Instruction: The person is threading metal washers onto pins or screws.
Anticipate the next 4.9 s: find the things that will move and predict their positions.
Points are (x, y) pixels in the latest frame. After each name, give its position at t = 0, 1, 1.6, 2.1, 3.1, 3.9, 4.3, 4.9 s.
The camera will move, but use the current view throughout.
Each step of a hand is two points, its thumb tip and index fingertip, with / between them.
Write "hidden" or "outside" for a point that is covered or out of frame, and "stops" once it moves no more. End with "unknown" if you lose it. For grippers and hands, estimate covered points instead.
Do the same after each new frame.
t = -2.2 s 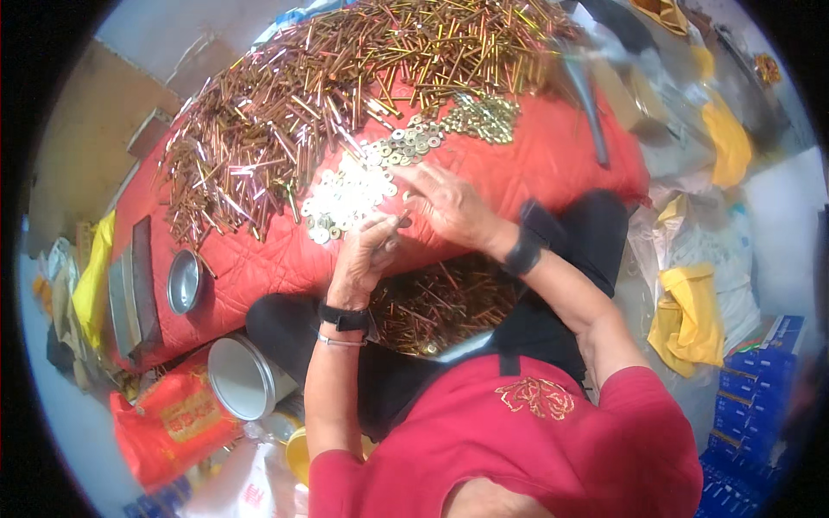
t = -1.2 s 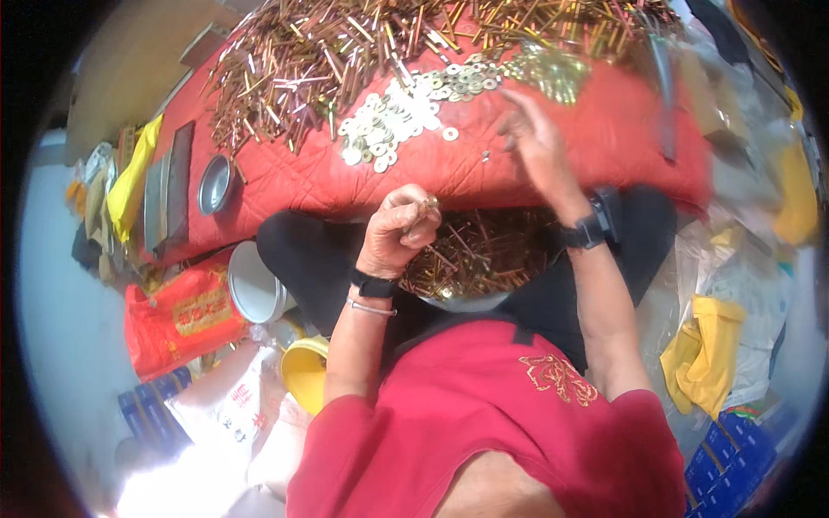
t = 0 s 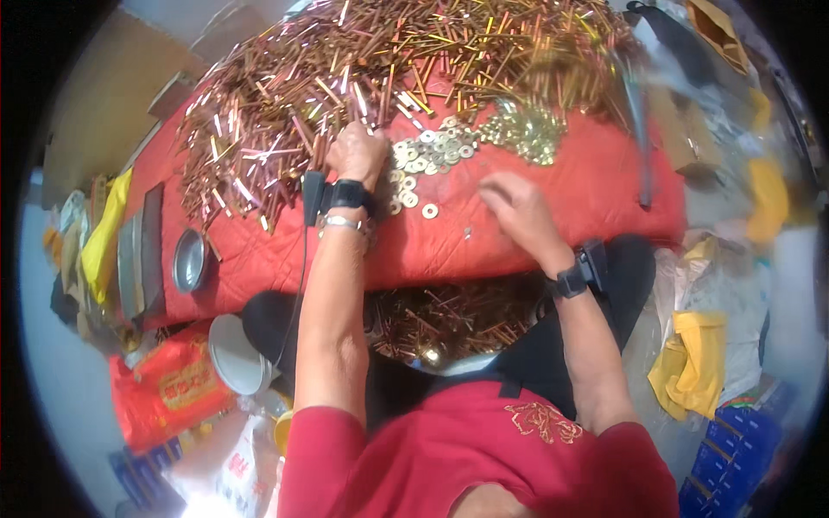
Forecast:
copper-coloured anchor sleeve: hidden (379, 202) (374, 202) (387, 217) (394, 215) (391, 208) (408, 217) (410, 216)
copper-coloured anchor sleeve: hidden (346, 202) (356, 203) (352, 206) hidden hidden (381, 210) (379, 210)
brass-coloured bolt: hidden (472, 177) (446, 205) (437, 210) (417, 221) hidden hidden hidden
left hand: (383, 129)/(362, 136) (357, 202)/(362, 187) (365, 202)/(376, 197) (372, 215)/(378, 214) (368, 207)/(379, 205) (383, 211)/(399, 212) (398, 222)/(410, 222) (397, 224)/(410, 230)
right hand: (491, 185)/(492, 179) (484, 182)/(487, 176) (454, 209)/(452, 204) (451, 197)/(446, 193) (417, 220)/(417, 217) (474, 150)/(476, 142) (421, 204)/(411, 198) (421, 199)/(422, 193)

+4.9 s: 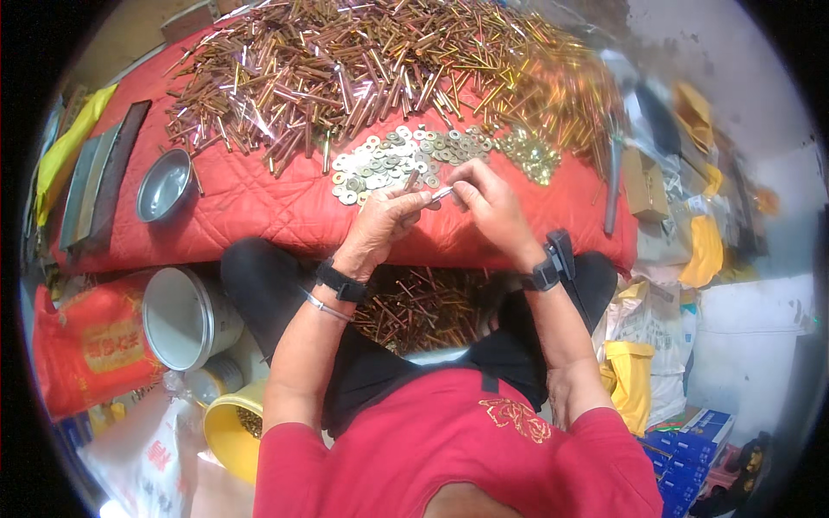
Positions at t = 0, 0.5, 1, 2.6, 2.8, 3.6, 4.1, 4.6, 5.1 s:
copper-coloured anchor sleeve: (411, 181) (413, 185) (413, 187) hidden hidden (409, 184) (409, 185) (422, 199) (406, 183)
brass-coloured bolt: hidden hidden hidden (505, 145) (484, 180) (459, 195) (440, 197) (448, 214) (420, 197)
left hand: (427, 197)/(434, 206) (427, 197)/(433, 206) (426, 201)/(433, 211) (437, 217)/(448, 194) (402, 177)/(409, 183) (398, 179)/(405, 173) (389, 181)/(390, 172) (404, 190)/(406, 182) (397, 176)/(399, 170)
right hand: (455, 180)/(451, 177) (454, 180)/(451, 157) (452, 180)/(451, 149) (510, 151)/(512, 147) (488, 186)/(486, 176) (470, 195)/(467, 193) (449, 199)/(443, 189) (443, 168)/(440, 163) (498, 146)/(503, 141)

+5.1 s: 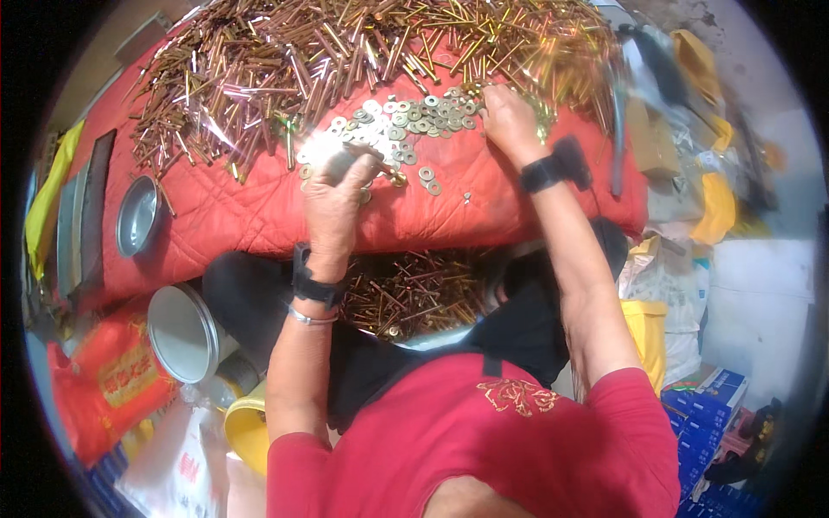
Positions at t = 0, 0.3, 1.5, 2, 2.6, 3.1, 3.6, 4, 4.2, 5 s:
copper-coloured anchor sleeve: (378, 166) (385, 166) (421, 170) (435, 180) (434, 175) (427, 173) (426, 174) (433, 184) (426, 186) (431, 220)
left hand: (367, 160)/(369, 152) (411, 183)/(413, 169) (410, 176)/(417, 183) (425, 187)/(431, 197) (423, 182)/(433, 192) (414, 180)/(425, 191) (411, 181)/(424, 191) (420, 190)/(429, 202) (416, 189)/(424, 202) (422, 224)/(427, 232)
right hand: (485, 106)/(489, 100) (479, 129)/(477, 121) (444, 159)/(435, 152) (449, 169)/(449, 170) (453, 151)/(449, 116) (447, 160)/(437, 128) (445, 158)/(431, 140) (444, 179)/(443, 180) (446, 172)/(439, 155) (429, 194)/(418, 172)

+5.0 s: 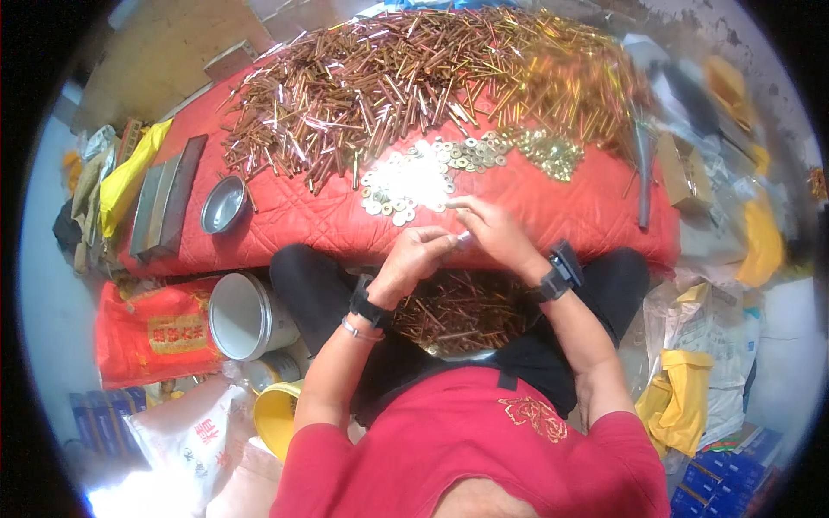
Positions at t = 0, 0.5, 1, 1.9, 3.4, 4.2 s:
bunch of copper-coloured sleeves: hidden hidden hidden (359, 156) (381, 181) (400, 194)
brass-coloured bolt: hidden hidden hidden (477, 199) (438, 187) (428, 203)
left hand: (454, 241)/(459, 249) (402, 132)/(369, 132) (408, 135)/(399, 127) (357, 138)/(364, 135) (390, 170)/(399, 167) (407, 189)/(411, 184)
right hand: (459, 215)/(453, 198) (520, 142)/(517, 136) (550, 138)/(543, 131) (483, 204)/(480, 199) (451, 194)/(445, 181) (421, 173)/(420, 159)

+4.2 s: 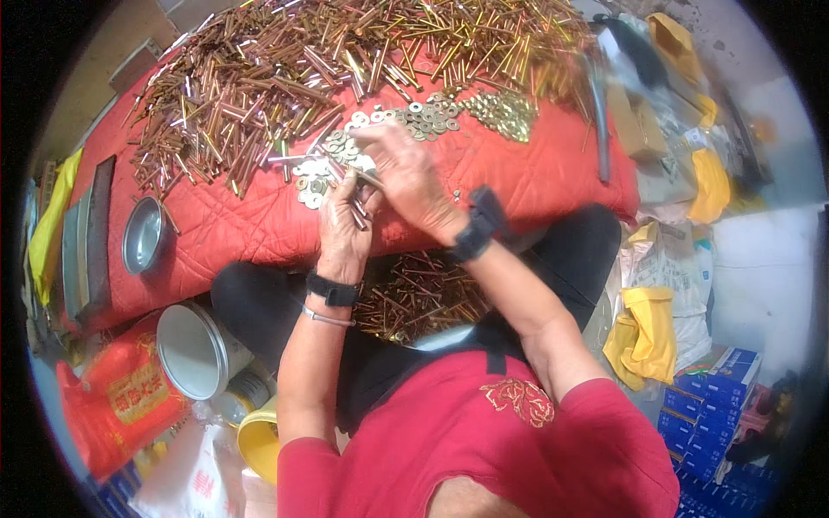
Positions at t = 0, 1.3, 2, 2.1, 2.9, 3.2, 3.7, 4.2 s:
copper-coloured anchor sleeve: (364, 176) (392, 184) (411, 195) stops
bunch of copper-coloured sleeves: (341, 179) (365, 174) (378, 187) (380, 187) (380, 183) stops
left hand: (349, 172)/(351, 165) (384, 177)/(397, 187) (406, 195)/(404, 199) (407, 197)/(404, 201) (403, 192)/(406, 195) stops
right hand: (368, 152)/(365, 135) (411, 163)/(407, 153) (423, 169)/(432, 181) (423, 169)/(432, 182) (422, 168)/(425, 178) (422, 160)/(424, 172) (420, 158)/(424, 177) (415, 169)/(428, 171)

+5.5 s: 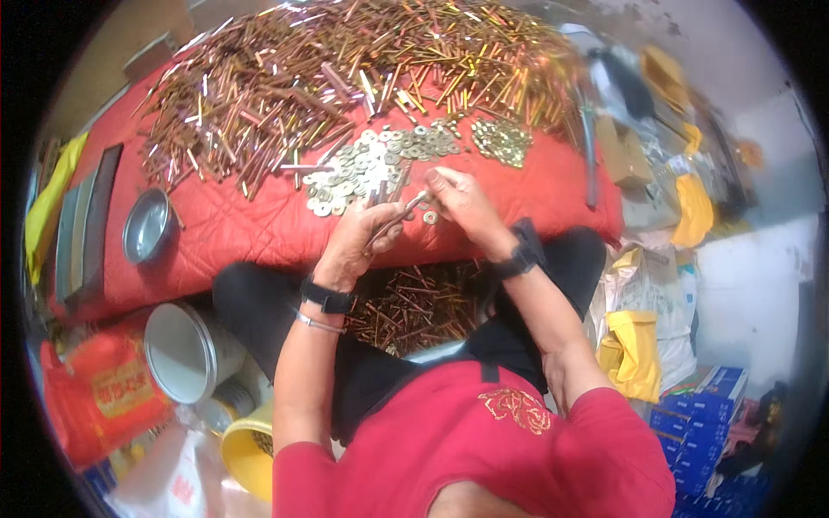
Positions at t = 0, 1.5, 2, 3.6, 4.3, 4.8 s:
copper-coloured anchor sleeve: hidden (368, 167) (373, 183) (373, 210) (411, 187) (416, 202)
bunch of copper-coloured sleeves: (381, 194) (352, 185) (348, 186) (351, 192) (377, 194) (376, 198)
brass-coloured bolt: hidden (446, 191) (432, 203) (378, 227) hidden hidden
flat metal washer: hidden (426, 203) (428, 203) (377, 229) hidden hidden
left hand: (401, 203)/(405, 215) (371, 182)/(375, 185) (371, 183)/(374, 174) (361, 187)/(375, 191) (398, 198)/(403, 201) (399, 205)/(408, 210)
right hand: (422, 182)/(425, 195) (460, 187)/(455, 177) (440, 206)/(437, 199) (464, 141)/(463, 135) (428, 176)/(423, 169) (433, 192)/(433, 191)

